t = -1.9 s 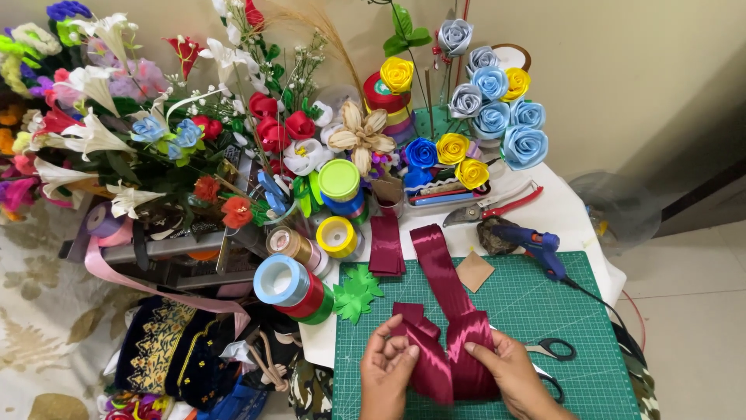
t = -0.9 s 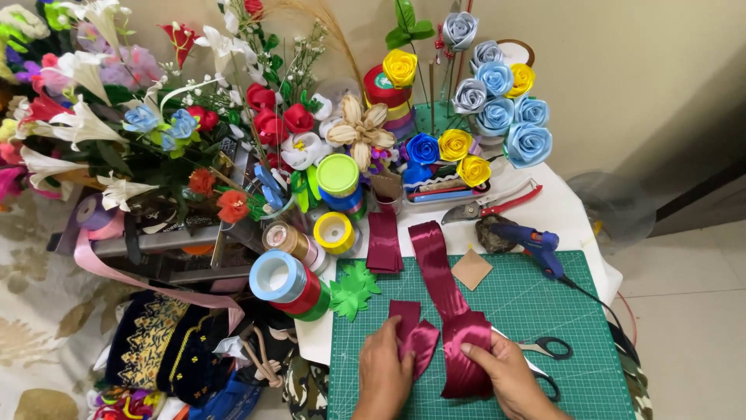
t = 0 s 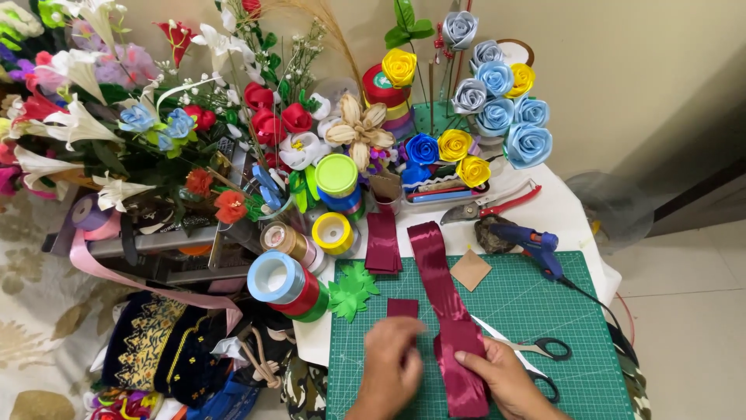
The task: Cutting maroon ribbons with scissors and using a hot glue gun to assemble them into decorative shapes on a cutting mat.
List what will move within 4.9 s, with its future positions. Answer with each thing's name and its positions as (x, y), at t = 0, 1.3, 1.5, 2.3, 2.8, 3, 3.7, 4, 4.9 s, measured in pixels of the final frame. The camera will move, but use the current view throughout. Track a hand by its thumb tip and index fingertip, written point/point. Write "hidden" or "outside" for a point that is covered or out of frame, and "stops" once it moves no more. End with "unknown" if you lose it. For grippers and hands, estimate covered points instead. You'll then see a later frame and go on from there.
cut maroon ribbon strip: hidden hidden hidden hidden hidden hidden (429, 342) (435, 344) (499, 313)
stack of cut maroon ribbon strips: (402, 310) (436, 361) (420, 360) (409, 346) (399, 328) (399, 328) (396, 323) (389, 323) (402, 316)
left hand: (412, 349)/(423, 331) (397, 348)/(405, 335) (412, 352)/(418, 346) (405, 339)/(406, 326) (390, 322)/(390, 311) (388, 322)/(388, 313) (396, 326)/(398, 314) (389, 325)/(391, 318) (420, 352)/(418, 345)
right hand: (456, 355)/(448, 343) (432, 353)/(428, 342) (417, 357)/(411, 345) (413, 350)/(412, 336) (434, 349)/(434, 347) (440, 341)/(433, 340) (441, 343)/(443, 329) (452, 335)/(444, 313) (500, 316)/(504, 309)

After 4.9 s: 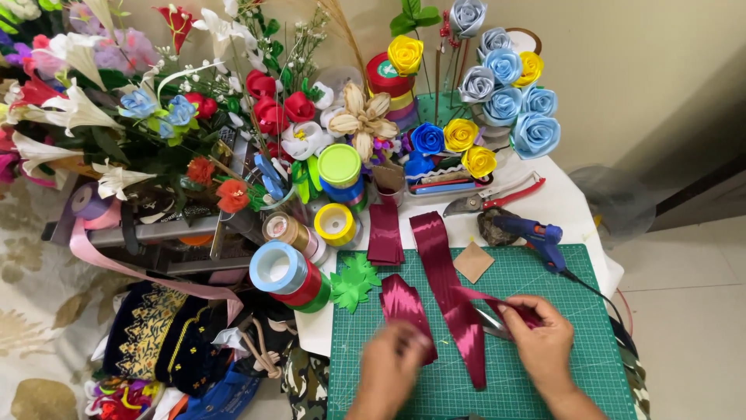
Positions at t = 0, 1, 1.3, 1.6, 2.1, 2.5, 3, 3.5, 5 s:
black-handled scissors: (495, 329) (495, 329) (495, 329) (495, 329) (495, 329) (495, 329) (495, 329) (495, 329) (537, 359)
cut maroon ribbon strip: (501, 306) (470, 350) (461, 349) (465, 339) (463, 340) (462, 341) (459, 348) (456, 358) (441, 358)
left hand: (423, 344)/(420, 337) (462, 331)/(469, 328) (455, 325)/(461, 325) (465, 337)/(459, 328) (459, 345)/(457, 331) (459, 348)/(456, 332) (455, 323)/(449, 326) (455, 326)/(450, 326) (446, 342)/(441, 333)
right hand: (503, 309)/(506, 302) (495, 342)/(483, 325) (471, 344)/(469, 344) (473, 335)/(477, 336) (472, 340)/(475, 345) (471, 344)/(474, 345) (465, 356)/(471, 359) (463, 372)/(465, 372) (558, 382)/(567, 359)

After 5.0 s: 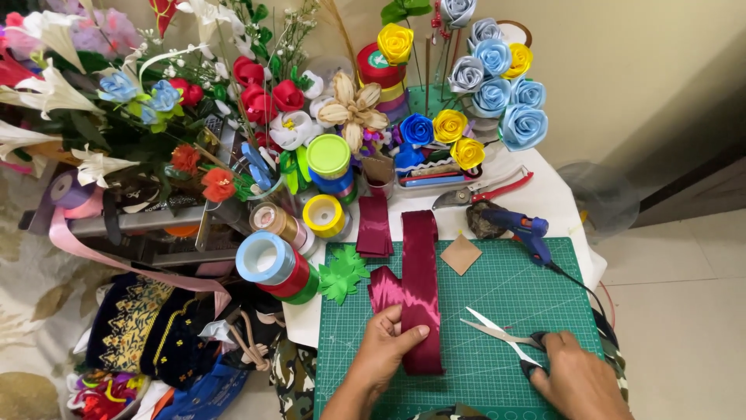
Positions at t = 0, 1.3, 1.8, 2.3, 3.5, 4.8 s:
black-handled scissors: (511, 339) (473, 339) (471, 333) (473, 333) (491, 341) (509, 312)
maroon satin ribbon roll with loose end: (420, 268) (415, 273) (415, 272) (415, 270) (420, 244) (420, 244)
cut maroon ribbon strip: (423, 344) (413, 351) (413, 352) (411, 353) (432, 356) (392, 309)
left hand: (428, 329)/(423, 320) (422, 341)/(423, 320) (421, 340)/(420, 333) (422, 341)/(423, 332) (439, 343)/(438, 316) (390, 293)/(356, 265)
right hand: (536, 368)/(546, 346) (487, 346)/(480, 353) (486, 347)/(482, 347) (484, 350)/(489, 348) (498, 355)/(505, 358) (521, 335)/(538, 336)

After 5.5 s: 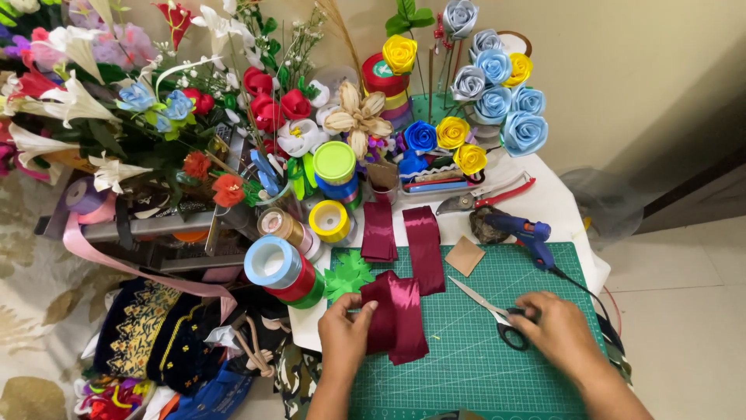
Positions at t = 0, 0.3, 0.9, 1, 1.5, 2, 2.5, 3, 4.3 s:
black-handled scissors: (499, 314) (522, 321) (522, 321) (522, 321) hidden hidden hidden hidden (505, 333)
maroon satin ribbon roll with loose end: (424, 249) (424, 249) (424, 236) (424, 236) (433, 252) (440, 260) (434, 261) (435, 262) (432, 280)
cut maroon ribbon strip: (378, 315) (429, 298) (430, 270) (431, 270) (457, 301) (465, 318) (458, 325) (457, 327) (435, 347)
left hand: (376, 304)/(369, 303) (429, 284)/(426, 283) (412, 239)/(394, 228) (411, 237)/(393, 226) (443, 279)/(437, 268) (455, 309)/(454, 299) (450, 338)/(440, 314) (448, 323)/(444, 316) (445, 335)/(441, 325)
right hand: (506, 324)/(512, 308) (441, 306)/(438, 287) (426, 265)/(432, 258) (427, 264)/(432, 258) (454, 293)/(460, 269) (468, 310)/(472, 282) (460, 315)/(464, 286) (460, 320)/(463, 290) (524, 348)/(521, 346)

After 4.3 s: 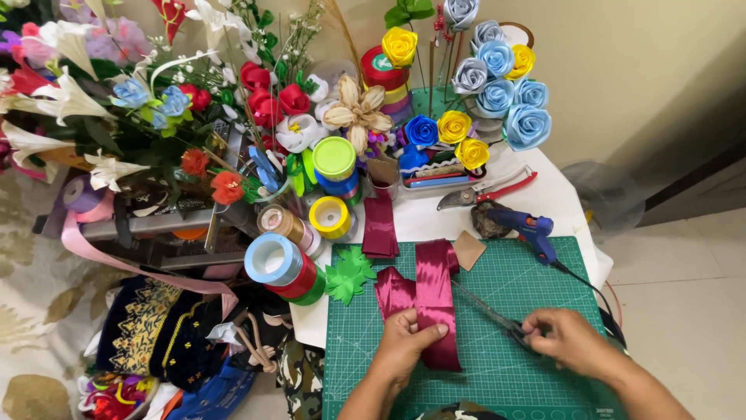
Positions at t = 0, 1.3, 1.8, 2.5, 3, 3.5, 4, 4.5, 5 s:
black-handled scissors: (508, 325) (501, 350) (497, 348) (494, 345) (490, 343) (510, 339) (512, 337) (488, 332) (488, 332)
cut maroon ribbon strip: (438, 341) (435, 362) (435, 365) (436, 367) (435, 368) (423, 353) (409, 320) (406, 317) (413, 306)
left hand: (448, 328)/(444, 319) (446, 355)/(447, 339) (446, 356)/(448, 340) (447, 358)/(449, 342) (445, 358)/(447, 344) (429, 347)/(430, 331) (399, 297)/(400, 294) (385, 292)/(383, 274) (423, 292)/(436, 295)
right hand: (527, 341)/(523, 339) (511, 368)/(508, 363) (507, 365)/(507, 362) (505, 365)/(506, 360) (497, 353)/(503, 356) (525, 356)/(532, 356) (524, 362)/(526, 338) (489, 322)/(490, 304) (457, 294)/(462, 278)

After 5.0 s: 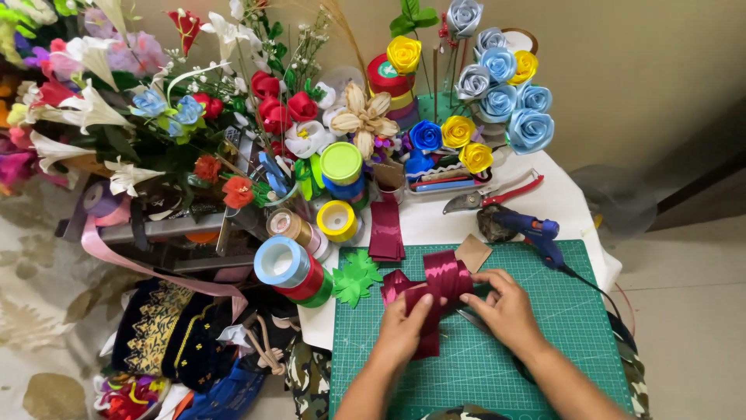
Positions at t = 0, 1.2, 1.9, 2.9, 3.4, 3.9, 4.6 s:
maroon satin ribbon roll with loose end: (446, 273) (418, 252) (417, 242) (434, 230) stops
cut maroon ribbon strip: (420, 308) (433, 313) (460, 352) (453, 337) (454, 336) (444, 317) (447, 322)
left hand: (429, 294)/(442, 298) (436, 281)/(453, 281) (468, 322)/(488, 334) (447, 313)/(463, 308) (442, 301)/(458, 300) (430, 288)/(441, 279) (432, 299)/(382, 272)
right hand: (464, 297)/(468, 281) (448, 277)/(435, 254) (435, 254)/(423, 217) (479, 325)/(476, 306) (488, 319)/(477, 311) (460, 332)/(468, 309) (463, 333)/(463, 325)

